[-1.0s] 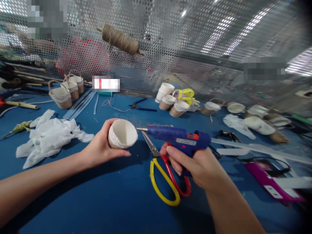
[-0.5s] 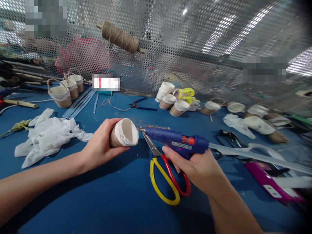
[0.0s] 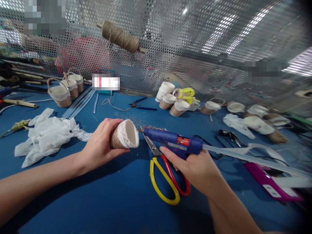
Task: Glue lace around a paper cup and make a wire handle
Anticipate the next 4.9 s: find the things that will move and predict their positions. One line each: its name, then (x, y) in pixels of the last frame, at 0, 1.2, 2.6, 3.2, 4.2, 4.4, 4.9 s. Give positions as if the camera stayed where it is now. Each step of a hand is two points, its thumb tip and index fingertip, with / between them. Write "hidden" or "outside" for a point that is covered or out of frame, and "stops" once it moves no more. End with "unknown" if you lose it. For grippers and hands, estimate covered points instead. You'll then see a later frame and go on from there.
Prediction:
lace-trimmed paper cup: (125, 135) (124, 135) (122, 130) (122, 131) (128, 132) (127, 134) (127, 140)
blue hot glue gun: (175, 142) (175, 142) (177, 142) (168, 132) (184, 129) (179, 132) (172, 140)
left hand: (127, 147)/(125, 124) (127, 146)/(125, 122) (126, 144)/(121, 117) (128, 146)/(123, 123) (132, 147)/(126, 124) (133, 150)/(125, 127) (132, 156)/(124, 131)
right hand: (166, 150)/(158, 145) (162, 151)/(160, 146) (162, 149)/(164, 157) (162, 138)/(159, 151) (171, 138)/(167, 148) (169, 140)/(166, 149) (162, 148)/(167, 161)

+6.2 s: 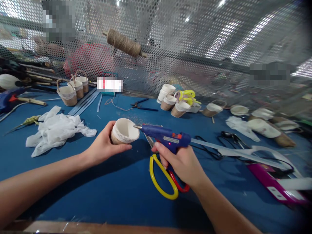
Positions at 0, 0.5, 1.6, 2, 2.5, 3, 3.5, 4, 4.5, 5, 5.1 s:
lace-trimmed paper cup: (125, 132) (126, 134) (127, 133) (127, 133) (126, 133) (127, 134) (128, 136) (128, 137) (129, 139) stops
blue hot glue gun: (167, 138) (167, 139) (167, 135) (167, 140) (173, 133) (168, 136) (169, 137) (177, 139) (172, 142) (172, 143) (176, 139)
left hand: (132, 145)/(124, 126) (130, 147)/(124, 127) (133, 147)/(127, 125) (132, 146)/(126, 126) (132, 148)/(126, 127) (133, 149)/(126, 128) (132, 152)/(127, 129) (133, 155)/(130, 132) (133, 157)/(131, 133) (132, 158)/(131, 134) (132, 159)/(132, 134)
right hand: (154, 142)/(155, 152) (156, 144)/(160, 156) (157, 140)/(155, 149) (156, 145)/(161, 156) (163, 138)/(160, 149) (156, 143)/(155, 154) (159, 143)/(157, 153) (164, 144)/(172, 160) (161, 149)/(176, 163) (161, 148)/(178, 165) (163, 147)/(173, 162)

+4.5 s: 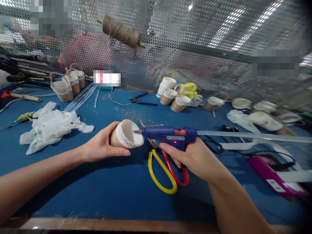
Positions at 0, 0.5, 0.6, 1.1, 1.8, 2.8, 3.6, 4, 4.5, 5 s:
lace-trimmed paper cup: (127, 135) (127, 136) (128, 136) (128, 137) (125, 130) (125, 131) (124, 131) (123, 130) (122, 129) (121, 128)
blue hot glue gun: (171, 136) (171, 137) (176, 134) (174, 132) (172, 127) (167, 135) (173, 136) stops
left hand: (131, 152)/(129, 129) (130, 154)/(129, 130) (130, 155)/(130, 129) (129, 158)/(133, 128) (129, 146)/(124, 120) (129, 145)/(124, 123) (128, 144)/(122, 121) (127, 143)/(122, 121) (126, 141)/(121, 118) (125, 140)/(120, 118)
right hand: (160, 144)/(176, 158) (160, 143)/(177, 160) (162, 142)/(172, 157) (166, 141)/(167, 154) (164, 134)/(163, 148) (158, 141)/(170, 158) (158, 143)/(162, 148) (161, 142)/(158, 144) (160, 143)/(158, 146) (161, 142)/(159, 143)

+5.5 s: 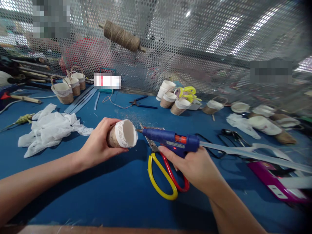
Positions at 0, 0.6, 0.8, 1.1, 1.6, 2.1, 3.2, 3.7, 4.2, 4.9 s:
lace-trimmed paper cup: (123, 135) (122, 133) (121, 131) (120, 130) (120, 129) (124, 133) (125, 136) (125, 139) stops
blue hot glue gun: (173, 140) (174, 140) (173, 141) (172, 142) (173, 144) (177, 134) (180, 137) (175, 139) (176, 140) (173, 142)
left hand: (126, 148)/(122, 124) (126, 147)/(121, 123) (125, 145)/(121, 121) (124, 143)/(119, 120) (123, 141)/(118, 119) (127, 149)/(124, 125) (127, 153)/(126, 129) (126, 155)/(129, 136) (126, 157)/(128, 136) (126, 157)/(128, 133)
right hand: (161, 146)/(159, 146) (161, 147)/(159, 147) (161, 147)/(158, 147) (161, 150)/(157, 149) (159, 151)/(160, 154) (166, 142)/(161, 152) (164, 144)/(163, 152) (161, 146)/(173, 161) (161, 147)/(169, 158) (162, 151)/(172, 164)

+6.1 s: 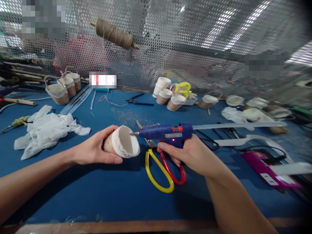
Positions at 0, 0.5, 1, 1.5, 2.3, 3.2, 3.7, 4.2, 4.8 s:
lace-trimmed paper cup: (122, 143) (122, 139) (119, 134) (118, 133) (121, 135) (120, 131) stops
blue hot glue gun: (168, 134) (171, 132) (163, 128) (160, 128) (166, 132) (171, 126) (161, 127) (163, 130) (162, 136)
left hand: (122, 160)/(126, 136) (123, 156)/(123, 131) (125, 154)/(119, 127) (126, 153)/(118, 127) (126, 151)/(118, 125) (126, 147)/(121, 124) (125, 146)/(122, 122) (125, 143)/(120, 122) (122, 142)/(118, 123)
right hand: (157, 144)/(162, 153) (160, 141)/(162, 151) (155, 136)/(153, 149) (153, 135)/(151, 150) (155, 140)/(155, 150) (160, 134)/(158, 145) (155, 133)/(152, 146) (150, 137)/(148, 147) (148, 142)/(151, 149)

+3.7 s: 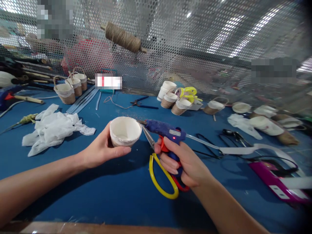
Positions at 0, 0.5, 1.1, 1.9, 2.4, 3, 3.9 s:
blue hot glue gun: (168, 131) (170, 134) (168, 140) (168, 132) (167, 138) (169, 138) (173, 132)
left hand: (131, 149)/(127, 125) (131, 146)/(126, 124) (127, 144)/(123, 125) (131, 147)/(120, 125) (130, 146)/(118, 125) (128, 146)/(118, 125) (129, 146)/(124, 126)
right hand: (162, 137)/(158, 150) (156, 141)/(153, 151) (154, 146)/(156, 153) (158, 138)/(155, 150) (153, 143)/(153, 152) (156, 143)/(158, 153) (163, 137)/(160, 150)

